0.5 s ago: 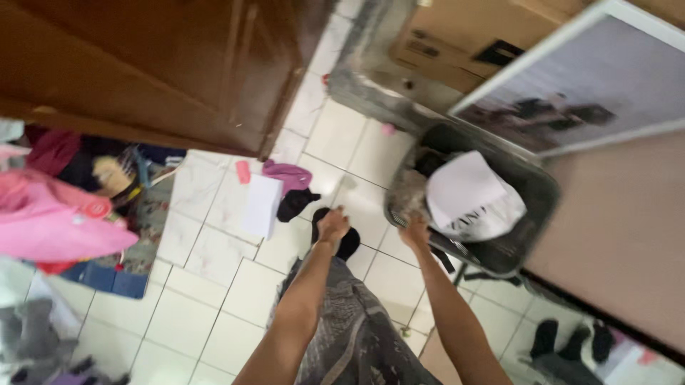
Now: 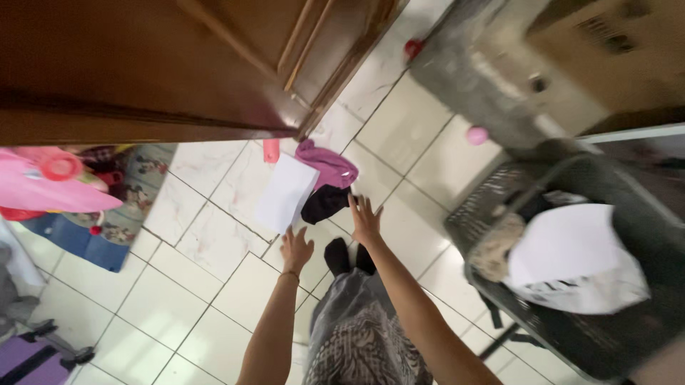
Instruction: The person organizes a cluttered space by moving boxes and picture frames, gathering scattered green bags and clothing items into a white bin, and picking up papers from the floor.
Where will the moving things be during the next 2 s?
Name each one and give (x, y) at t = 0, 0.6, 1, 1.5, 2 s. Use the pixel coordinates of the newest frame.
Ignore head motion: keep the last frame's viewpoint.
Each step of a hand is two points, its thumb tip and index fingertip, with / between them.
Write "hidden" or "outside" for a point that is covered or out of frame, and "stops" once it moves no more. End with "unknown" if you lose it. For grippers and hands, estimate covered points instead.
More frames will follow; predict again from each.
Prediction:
white sheet of paper: (285, 194) (306, 194) (392, 192) (542, 319) hidden
purple cloth: (329, 166) (371, 193) (439, 226) hidden hidden
black cloth: (324, 203) (343, 228) (422, 230) outside hidden
left hand: (313, 240)/(304, 224) (330, 224)/(321, 211) (414, 255)/(416, 242) outside outside
right hand: (355, 236)/(350, 193) (365, 212)/(367, 204) (420, 231)/(421, 229) outside (83, 288)/outside

